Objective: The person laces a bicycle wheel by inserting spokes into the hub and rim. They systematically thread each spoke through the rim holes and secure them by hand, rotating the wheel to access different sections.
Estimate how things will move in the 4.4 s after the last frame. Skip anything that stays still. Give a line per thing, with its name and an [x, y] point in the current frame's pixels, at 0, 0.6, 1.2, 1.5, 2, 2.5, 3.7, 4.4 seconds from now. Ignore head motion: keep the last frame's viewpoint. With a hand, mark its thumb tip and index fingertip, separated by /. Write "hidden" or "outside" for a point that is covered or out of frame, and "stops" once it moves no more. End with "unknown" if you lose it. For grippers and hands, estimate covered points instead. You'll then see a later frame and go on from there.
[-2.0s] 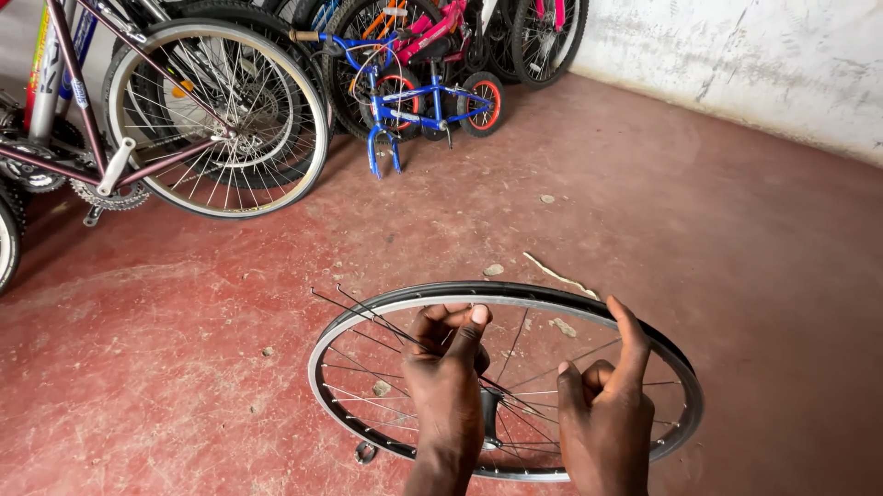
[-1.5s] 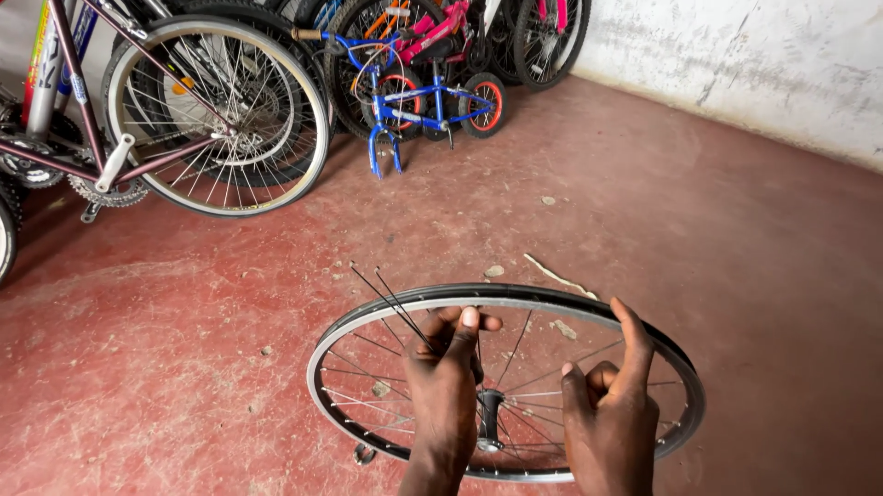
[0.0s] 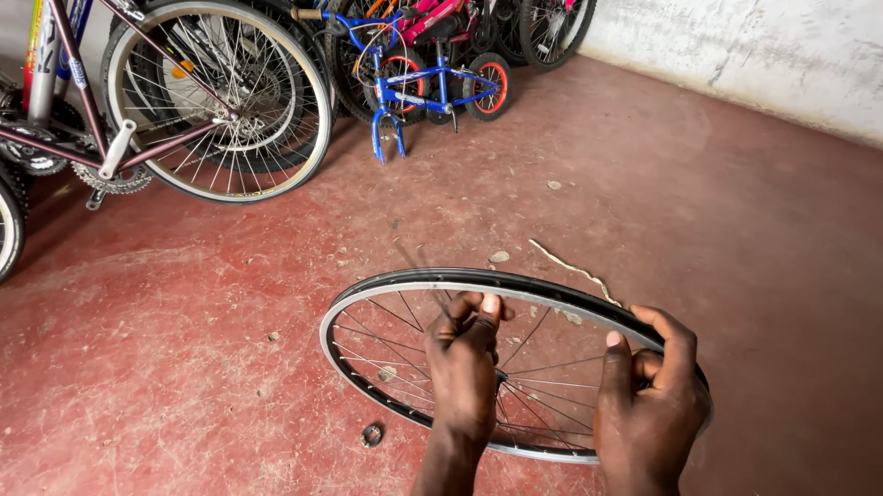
bicycle wheel without tire: [510, 372] [514, 370] [513, 374] [515, 368] [516, 371] [511, 369] [488, 357] [502, 355]
bunch of black spokes: [441, 303] [434, 317] [446, 308] [424, 308] [456, 327] [430, 298] [415, 333] [437, 331]
silver spoke: hidden hidden hidden hidden hidden hidden [555, 348] [597, 336]
left hand: [489, 300]/[507, 312] [509, 306]/[504, 301] [497, 308]/[506, 314] [497, 300]/[480, 292] [484, 301]/[487, 308] [479, 286]/[481, 288] [411, 303]/[444, 296] [436, 305]/[476, 315]
right hand: [621, 347]/[643, 312] [625, 350]/[651, 320] [626, 340]/[650, 321] [612, 340]/[640, 318] [601, 338]/[631, 313] [575, 336]/[603, 293] [612, 349]/[598, 361] [581, 324]/[543, 336]

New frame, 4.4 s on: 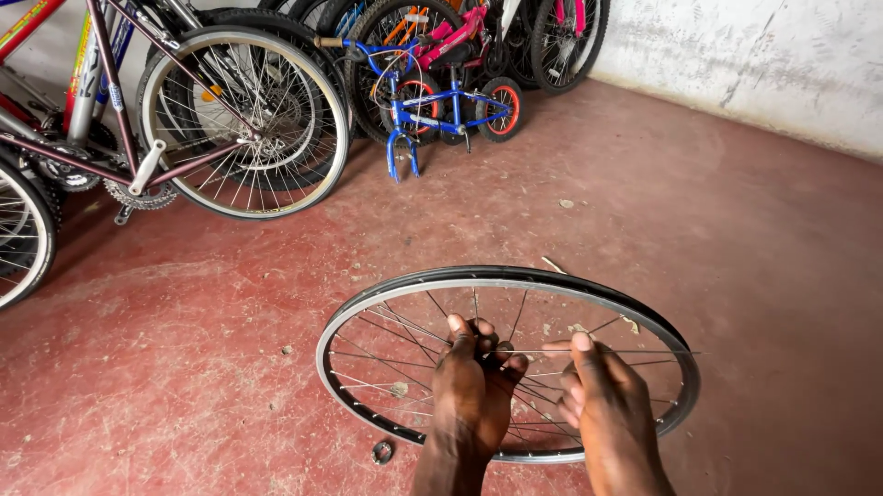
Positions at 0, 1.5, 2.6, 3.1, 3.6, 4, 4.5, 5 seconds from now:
bicycle wheel without tire: [508, 369] [451, 350] stops
bunch of black spokes: [444, 344] [475, 340] [469, 339] [470, 338] [481, 341] [477, 336] [477, 345] [480, 348]
silver spoke: [600, 351] [525, 390] [520, 420] [519, 417] [509, 407] [513, 429] [518, 462] [526, 453]
left hand: [443, 319]/[482, 329] [470, 375]/[481, 384] [462, 364]/[471, 371] [464, 363]/[471, 372] [475, 369]/[481, 376] [469, 366]/[478, 375] [481, 395]/[461, 374] [483, 390]/[470, 383]
right hand: [585, 339]/[547, 351] [542, 405]/[543, 407] [535, 434]/[534, 447] [535, 431]/[532, 444] [515, 420]/[511, 423] [512, 431]/[509, 434] [509, 436]/[510, 463] [523, 442]/[516, 452]

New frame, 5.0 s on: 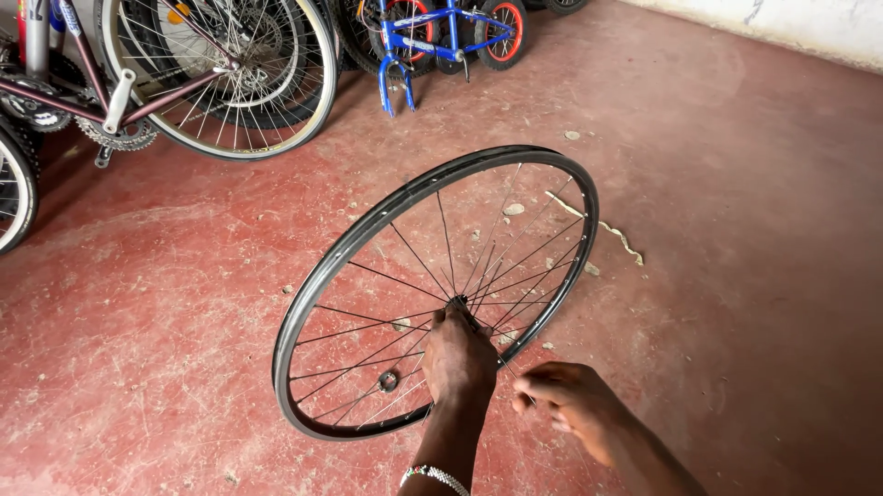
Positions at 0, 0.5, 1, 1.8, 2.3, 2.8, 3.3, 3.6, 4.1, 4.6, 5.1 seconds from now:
bicycle wheel without tire: [446, 293] [453, 290] [454, 294] [463, 298] [486, 303] [496, 322] [490, 337] [476, 338] [492, 345] [487, 332] [471, 331]
bunch of black spokes: [477, 292] [477, 287] [484, 285] [488, 295] [527, 296] [512, 272] [470, 318] [467, 316] [462, 312] [458, 308] [445, 293]
left hand: [480, 334]/[467, 327] [476, 325]/[477, 331] [475, 329]/[479, 332] [474, 338]/[485, 334] [506, 323]/[501, 338] [503, 291]/[505, 279] [466, 330]/[468, 320] [442, 388]/[399, 421] [495, 331]/[514, 332] [518, 316]/[522, 301] [515, 306]/[522, 290]
right hand: [522, 383]/[515, 393] [520, 375]/[519, 402] [511, 359]/[495, 374] [498, 352]/[488, 335] [512, 317]/[506, 318] [600, 267]/[587, 276] [590, 248]/[559, 290] [557, 243]/[542, 281] [565, 250]/[562, 271] [574, 236]/[558, 250] [546, 239]/[536, 270]

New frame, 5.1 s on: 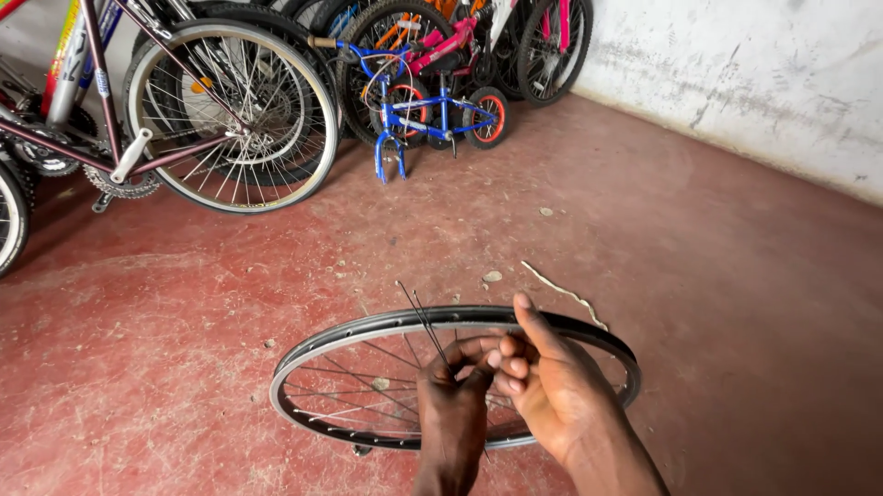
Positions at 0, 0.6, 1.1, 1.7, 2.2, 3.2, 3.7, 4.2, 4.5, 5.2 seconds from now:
bicycle wheel without tire: [458, 380] [457, 378] [451, 380] [448, 376] [450, 374] [451, 376] [453, 359] [430, 361] [427, 358] [433, 362]
bunch of black spokes: [436, 344] [417, 364] [414, 369] [406, 369] [408, 362] [404, 336] [402, 323] [389, 323] [365, 315] [440, 357]
single black spoke: hidden hidden hidden hidden hidden hidden [481, 390] [512, 395] [508, 408] [491, 477]
left hand: [497, 360]/[504, 345] [482, 347]/[488, 335] [480, 339]/[490, 336] [471, 333]/[488, 334] [476, 332]/[487, 328] [408, 328]/[401, 350] [410, 299]/[384, 299] [390, 296]/[362, 328] [371, 309]/[352, 331] [405, 341]/[390, 313]
right hand: [525, 302]/[517, 329] [526, 310]/[532, 326] [505, 310]/[508, 332] [490, 304]/[495, 343] [492, 304]/[492, 335] [511, 290]/[501, 333] [494, 376]/[515, 409] [552, 413]/[535, 422] [640, 462]/[633, 464] [417, 353]/[395, 322]

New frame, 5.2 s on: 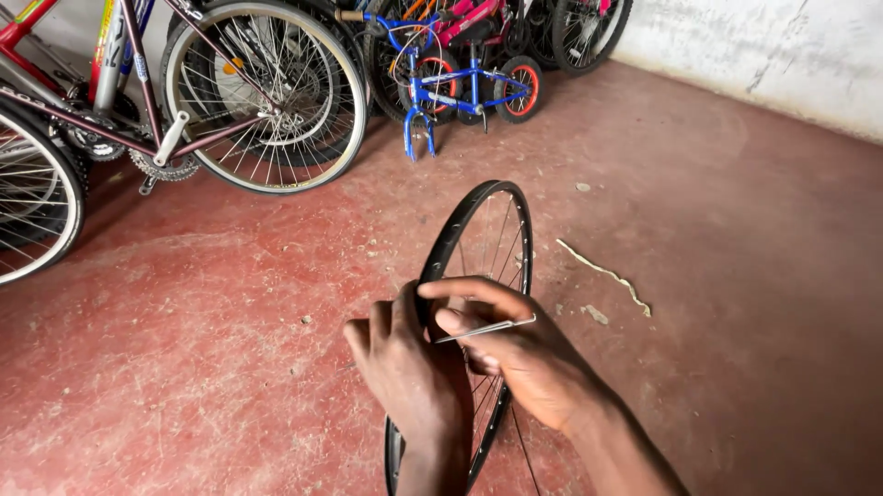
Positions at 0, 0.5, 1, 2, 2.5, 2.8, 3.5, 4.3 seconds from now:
bicycle wheel without tire: [462, 338] [472, 335] [475, 329] [448, 308] [440, 457] outside outside hidden
bunch of black spokes: [469, 332] [518, 360] [597, 375] [522, 420] hidden hidden hidden hidden
left hand: [433, 316]/[417, 287] [448, 303]/[438, 276] [442, 289]/[425, 336] [407, 325]/[398, 330] [326, 249]/[286, 321] [318, 168]/[251, 193] [305, 106]/[290, 57] unknown
right hand: [445, 326]/[422, 296] [491, 346]/[467, 344] [607, 377]/[589, 382] [517, 431]/[515, 441] outside/[520, 489] outside outside unknown

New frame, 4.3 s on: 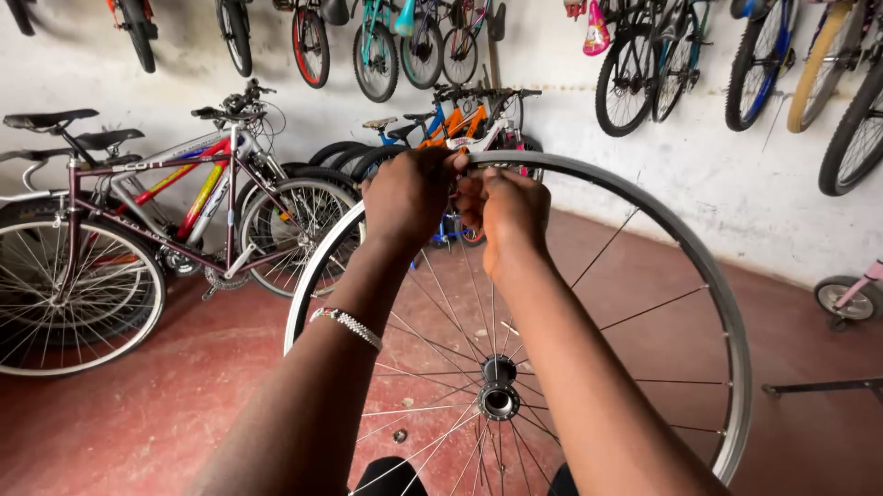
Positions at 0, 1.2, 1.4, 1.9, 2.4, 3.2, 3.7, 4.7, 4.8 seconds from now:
bicycle wheel without tire: [505, 372] [522, 345] [525, 338] [496, 317] [511, 298] [504, 335] [504, 313] [504, 330] [505, 331]
left hand: [463, 162]/[445, 176] [476, 90]/[472, 70] [487, 73]/[492, 57] [525, 90]/[521, 84] [513, 127]/[520, 123] [507, 111]/[509, 115] [508, 102]/[514, 102] [508, 112]/[513, 111] [508, 113]/[515, 110]
right hand: [492, 173]/[473, 176] [454, 161]/[452, 144] [451, 137]/[444, 122] [500, 122]/[494, 118] [512, 137]/[507, 152] [515, 142]/[506, 144] [513, 122]/[500, 130] [513, 117]/[494, 133] [511, 127]/[496, 132]

